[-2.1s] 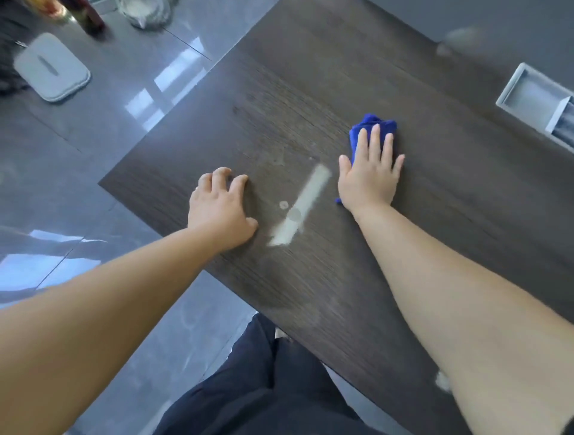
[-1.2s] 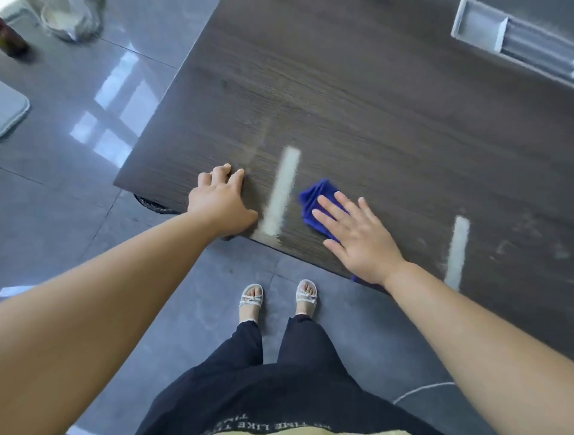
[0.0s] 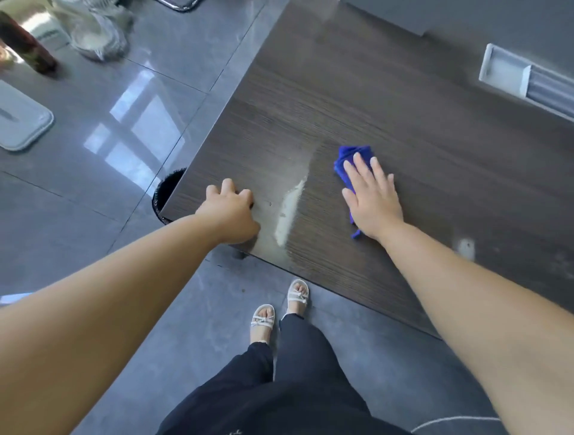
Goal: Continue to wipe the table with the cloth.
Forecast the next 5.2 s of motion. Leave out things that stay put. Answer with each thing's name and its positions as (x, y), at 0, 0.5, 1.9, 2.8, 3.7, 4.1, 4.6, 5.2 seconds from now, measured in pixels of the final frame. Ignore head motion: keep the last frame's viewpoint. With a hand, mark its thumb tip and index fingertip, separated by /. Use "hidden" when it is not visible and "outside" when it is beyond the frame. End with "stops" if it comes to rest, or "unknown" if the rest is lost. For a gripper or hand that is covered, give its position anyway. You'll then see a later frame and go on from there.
blue cloth: (355, 168) (333, 147) (299, 78) (328, 171) (402, 269) (444, 265) outside (568, 307)
left hand: (254, 219)/(248, 197) (264, 183)/(251, 145) (272, 170)/(248, 128) (229, 215)/(239, 198) (357, 262)/(354, 231) (428, 285)/(426, 250) (495, 320)/(496, 284) (509, 307)/(506, 274)
right hand: (344, 187)/(347, 162) (338, 173)/(327, 153) (287, 103)/(294, 78) (316, 196)/(322, 167) (396, 301)/(395, 271) (422, 290)/(431, 264) (564, 328)/outside (541, 322)/(552, 303)

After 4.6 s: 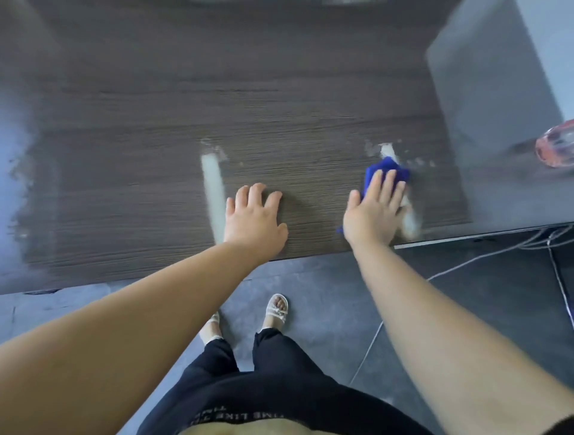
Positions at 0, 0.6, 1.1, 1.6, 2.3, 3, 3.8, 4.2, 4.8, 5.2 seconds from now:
blue cloth: (384, 178) (351, 172) (342, 122) (377, 102) (397, 123) (447, 109) (476, 139) (495, 182) (466, 229) (473, 227)
left hand: (284, 220)/(277, 187) (299, 201)/(290, 172) (263, 151)/(260, 126) (274, 157)/(254, 127) (370, 154)/(357, 126) (397, 169)/(390, 138) (419, 180)/(412, 146) (417, 209)/(414, 174) (385, 216)/(389, 177) (386, 215)/(388, 179)
right hand: (357, 191)/(381, 171) (332, 198)/(343, 175) (317, 144)/(337, 117) (349, 117)/(370, 97) (383, 146)/(387, 127) (434, 128)/(439, 108) (460, 160)/(467, 139) (474, 196)/(484, 181) (458, 219)/(485, 241) (466, 216)/(499, 238)

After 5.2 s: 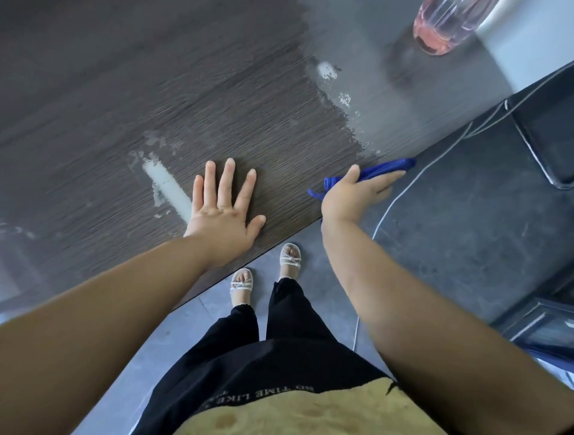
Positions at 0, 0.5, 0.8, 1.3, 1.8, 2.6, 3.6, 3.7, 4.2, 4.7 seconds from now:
blue cloth: (370, 174) (336, 195) (273, 232) (251, 248) (242, 254) (203, 276) (100, 332) (102, 334) (77, 336) (27, 366)
left hand: (263, 210)/(248, 165) (227, 238)/(214, 191) (178, 280)/(153, 237) (186, 282)/(155, 232) (172, 276)/(148, 234) (50, 362)/(19, 316) (38, 378)/(22, 325) (40, 379)/(20, 324) outside outside
right hand: (356, 167)/(402, 174) (322, 192)/(365, 198) (259, 229)/(308, 230) (227, 249)/(281, 243) (221, 255)/(274, 249) (184, 274)/(236, 274) (77, 367)/(90, 323) (97, 370)/(84, 330) (98, 349)/(39, 344) (51, 384)/outside

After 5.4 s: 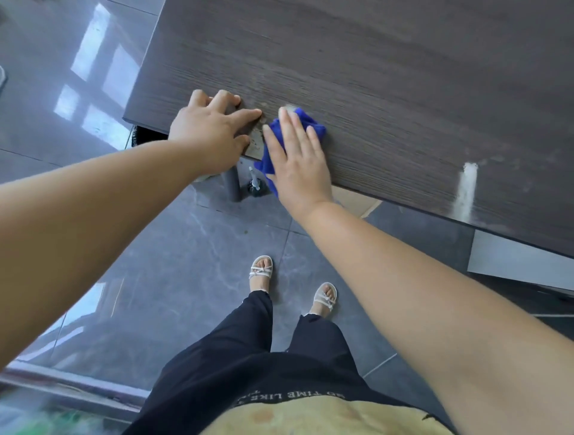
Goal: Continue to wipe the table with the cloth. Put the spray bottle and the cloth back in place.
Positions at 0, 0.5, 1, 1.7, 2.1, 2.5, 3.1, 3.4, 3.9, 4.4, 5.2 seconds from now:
blue cloth: (287, 145) (343, 161) (294, 145) (481, 209) (570, 238) outside outside outside outside outside outside
left hand: (250, 130)/(257, 99) (248, 134)/(258, 104) (255, 141)/(258, 114) (444, 213)/(434, 193) (551, 235)/(538, 217) outside outside outside outside outside outside
right hand: (274, 169)/(270, 128) (327, 188)/(328, 142) (286, 167)/(278, 126) (461, 229)/(478, 190) (540, 258)/outside outside outside outside outside outside outside

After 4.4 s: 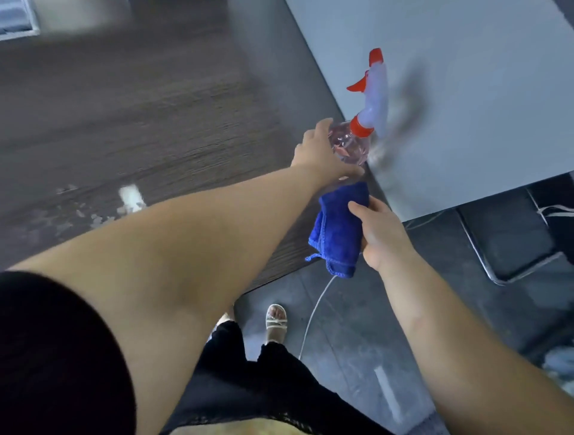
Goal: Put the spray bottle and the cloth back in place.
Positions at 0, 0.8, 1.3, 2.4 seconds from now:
blue cloth: (340, 227) (250, 155) outside outside
pink spray bottle with red trigger: (355, 135) (166, 128) (128, 20) outside
left hand: (361, 172)/(329, 120) (186, 158)/(145, 123) (155, 40)/(106, 11) outside
right hand: (349, 204)/(346, 193) (247, 131)/(254, 120) outside/(215, 2) (189, 32)/(184, 6)

